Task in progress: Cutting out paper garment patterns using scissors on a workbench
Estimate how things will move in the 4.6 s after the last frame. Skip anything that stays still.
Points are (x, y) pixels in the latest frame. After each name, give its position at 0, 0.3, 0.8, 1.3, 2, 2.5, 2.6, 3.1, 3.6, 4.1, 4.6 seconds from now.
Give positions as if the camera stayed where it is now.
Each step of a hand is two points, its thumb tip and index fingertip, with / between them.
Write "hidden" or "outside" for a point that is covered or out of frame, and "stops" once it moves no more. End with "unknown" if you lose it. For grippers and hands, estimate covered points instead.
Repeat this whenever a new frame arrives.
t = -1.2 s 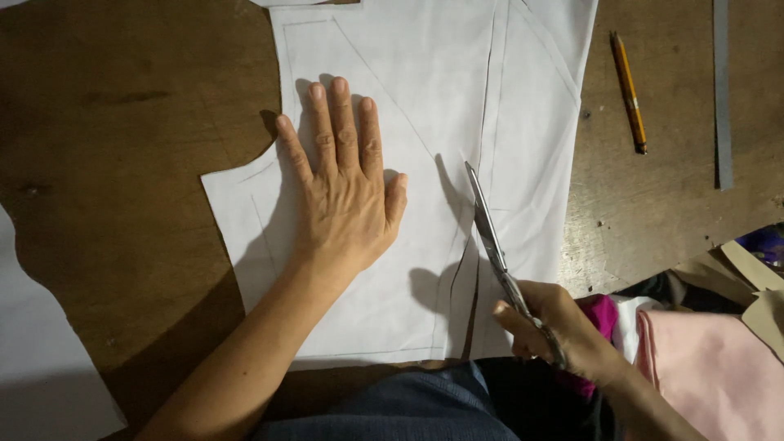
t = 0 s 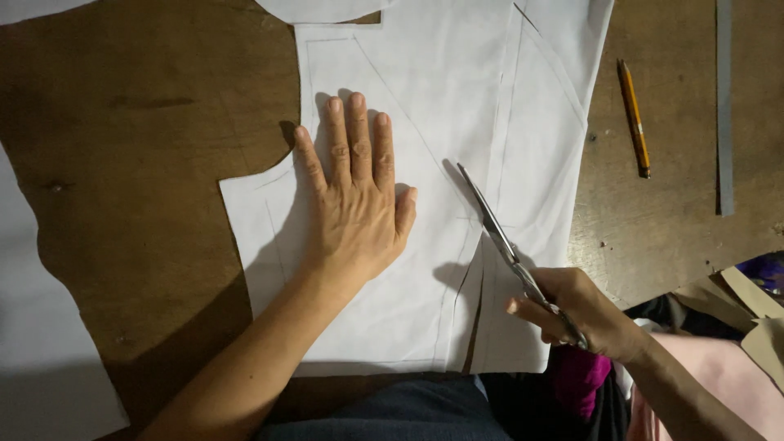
metal scissors: (512, 258) (511, 249) (500, 230) (488, 206) (474, 178) (470, 172) (462, 161) (460, 155) (458, 150) (448, 126) (469, 136)
white bodice pattern piece: (359, 227) (359, 227) (359, 227) (359, 227) (359, 227) (359, 227) (359, 227) (359, 227) (359, 227) (359, 227) (345, 253)
right hand: (506, 305)/(546, 314) (509, 291)/(539, 306) (498, 279)/(540, 287) (480, 245)/(507, 264) (459, 211)/(500, 232) (458, 209)/(496, 227) (448, 194)/(487, 216) (446, 187)/(494, 203) (446, 186)/(484, 206) (431, 162)/(486, 173) (462, 173)/(510, 200)

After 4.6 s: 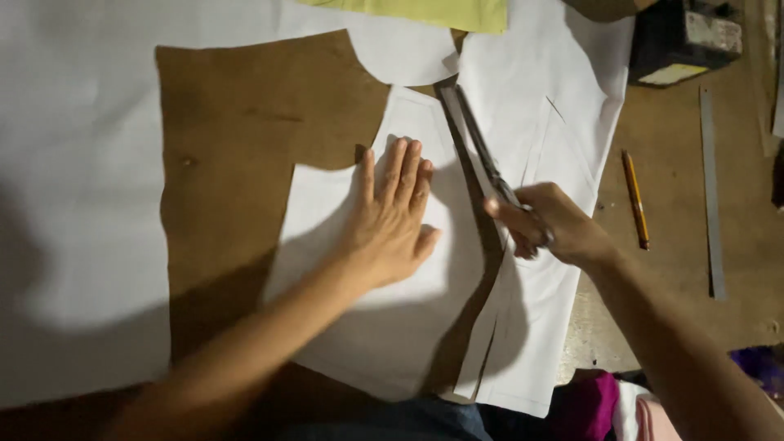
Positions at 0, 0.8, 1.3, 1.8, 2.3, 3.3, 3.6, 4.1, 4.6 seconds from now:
metal scissors: (497, 180) (526, 327) (521, 325) (517, 305) (513, 298) (510, 289) (503, 280) (584, 258) (684, 280)
white bodice pattern piece: (380, 261) (288, 310) (291, 310) (293, 301) (293, 299) (300, 299) stops
left hand: (443, 229)/(429, 161) (429, 263)/(417, 233) (419, 287)/(409, 253) (443, 277)/(420, 241) (437, 272)/(427, 225) (441, 270)/(430, 226) (440, 270)/(429, 224) (443, 266)/(432, 225) (446, 255)/(440, 216)
right hand: (488, 207)/(523, 236) (541, 377)/(559, 393) (523, 359)/(544, 374) (515, 334)/(536, 353) (505, 328)/(540, 341) (505, 310)/(528, 334) (491, 307)/(525, 323) (578, 281)/(572, 294) (665, 298)/(665, 319)

